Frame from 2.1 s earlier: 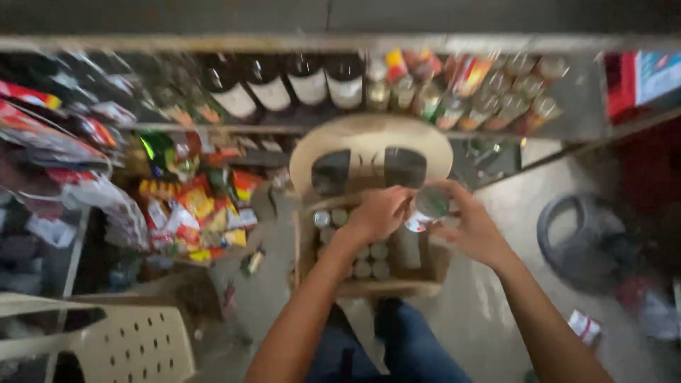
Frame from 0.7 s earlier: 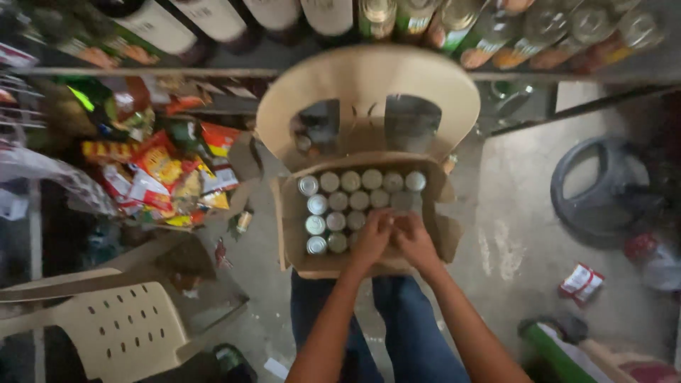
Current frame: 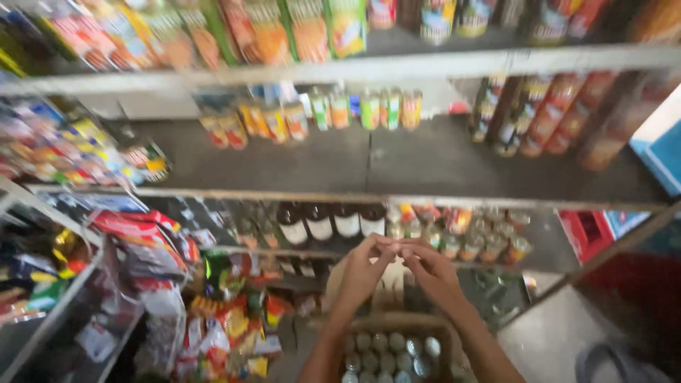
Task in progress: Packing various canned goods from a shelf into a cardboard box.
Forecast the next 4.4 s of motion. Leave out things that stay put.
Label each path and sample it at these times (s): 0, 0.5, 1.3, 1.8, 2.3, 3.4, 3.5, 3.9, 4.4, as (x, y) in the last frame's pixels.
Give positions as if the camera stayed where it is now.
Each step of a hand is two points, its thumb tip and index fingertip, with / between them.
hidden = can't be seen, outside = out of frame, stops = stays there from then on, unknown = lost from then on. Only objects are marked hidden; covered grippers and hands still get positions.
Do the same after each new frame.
green Fresca sardines can: hidden outside outside outside outside (425, 57) (421, 54) stops
green Fresca sardines can: hidden outside outside outside (384, 5) (383, 4) (385, 3) outside (440, 164)
green Fresca sardines can: (347, 30) (347, 30) (355, 41) (377, 45) (373, 44) (373, 45) (375, 47) (378, 47) (375, 32)
left hand: (395, 248)/(396, 246) (383, 79)/(377, 66) (376, 90)/(373, 58) (380, 76)/(359, 43) (401, 59)/outside (403, 57)/(347, 13) (403, 57)/(350, 14) (401, 64)/(351, 22) (393, 58)/(344, 17)
right hand: (407, 252)/(395, 247) (392, 25)/outside (362, 26)/outside (388, 32)/(385, 10) (378, 52)/(378, 33) (413, 81)/(437, 30) (428, 49)/outside outside (430, 177)/(472, 143)

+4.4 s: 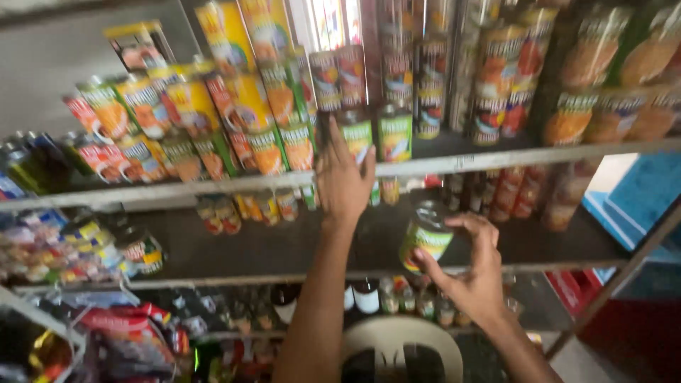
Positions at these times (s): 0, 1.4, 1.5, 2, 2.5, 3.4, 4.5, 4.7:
green Fresca sardines can: (427, 239) outside outside outside stops
green Fresca sardines can: (356, 138) hidden hidden hidden hidden (353, 167) (419, 365) outside
left hand: (372, 148)/(327, 120) outside outside outside outside (375, 196)/(351, 170) (421, 375)/(408, 343) outside
right hand: (420, 252)/(453, 219) outside outside outside outside (387, 206)/(385, 180) (419, 382)/(405, 347) outside

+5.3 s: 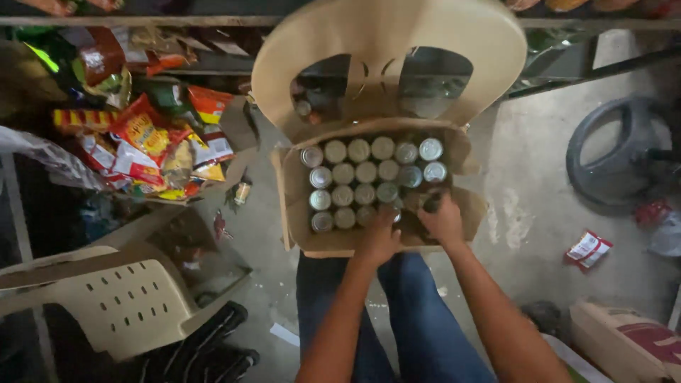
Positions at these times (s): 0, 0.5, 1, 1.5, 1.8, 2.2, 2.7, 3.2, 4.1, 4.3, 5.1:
green Fresca sardines can: (424, 202) (413, 195) hidden hidden hidden hidden hidden hidden (397, 198) (397, 198) hidden
left hand: (399, 231)/(395, 210) (405, 228)/(394, 198) (394, 193)/(389, 183) (446, 65)/(438, 34) unknown
right hand: (418, 207)/(434, 190) (422, 196)/(431, 184) (399, 197)/(393, 186) (445, 97)/(444, 52) unknown

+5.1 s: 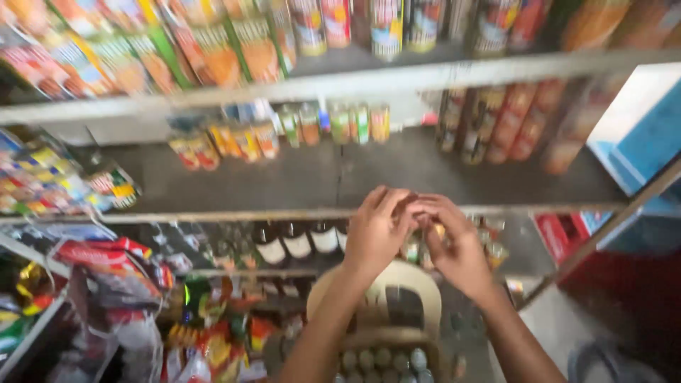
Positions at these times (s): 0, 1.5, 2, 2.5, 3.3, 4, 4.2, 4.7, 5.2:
Young's Town sardines can: hidden outside outside outside (410, 158) outside outside outside outside
Young's Town sardines can: (386, 30) (391, 48) (398, 53) (400, 56) (389, 61) stops
left hand: (411, 208)/(412, 195) (398, 79)/(386, 63) (400, 70)/(393, 68) outside (424, 184)/(406, 139) outside/(403, 379) outside outside outside/(399, 382)
right hand: (427, 227)/(412, 208) (384, 96)/(401, 42) (386, 97)/(398, 42) (376, 98)/(400, 32) (432, 156)/(434, 106) (422, 378)/(428, 353) outside/(433, 362) (428, 373)/(433, 357) (426, 380)/(424, 365)

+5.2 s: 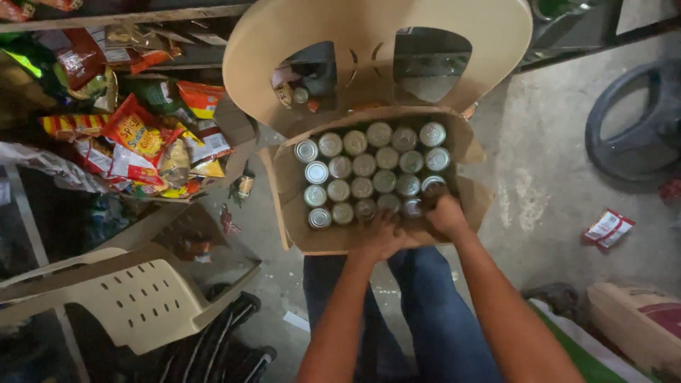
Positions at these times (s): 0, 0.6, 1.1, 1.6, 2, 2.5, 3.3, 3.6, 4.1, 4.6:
Young's Town sardines can: hidden hidden hidden hidden hidden hidden (442, 228) (425, 215) (422, 211) (419, 216)
left hand: (402, 234)/(396, 214) (398, 226)/(391, 215) (425, 118)/(422, 105) unknown
right hand: (428, 209)/(426, 193) (413, 222)/(416, 209) (436, 122)/(436, 113) unknown

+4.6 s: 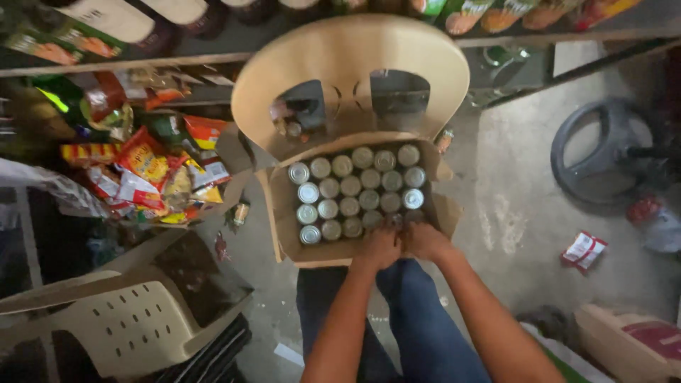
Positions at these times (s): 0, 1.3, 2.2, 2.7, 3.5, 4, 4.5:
Young's Town sardines can: hidden hidden (320, 199) (315, 166) hidden hidden hidden

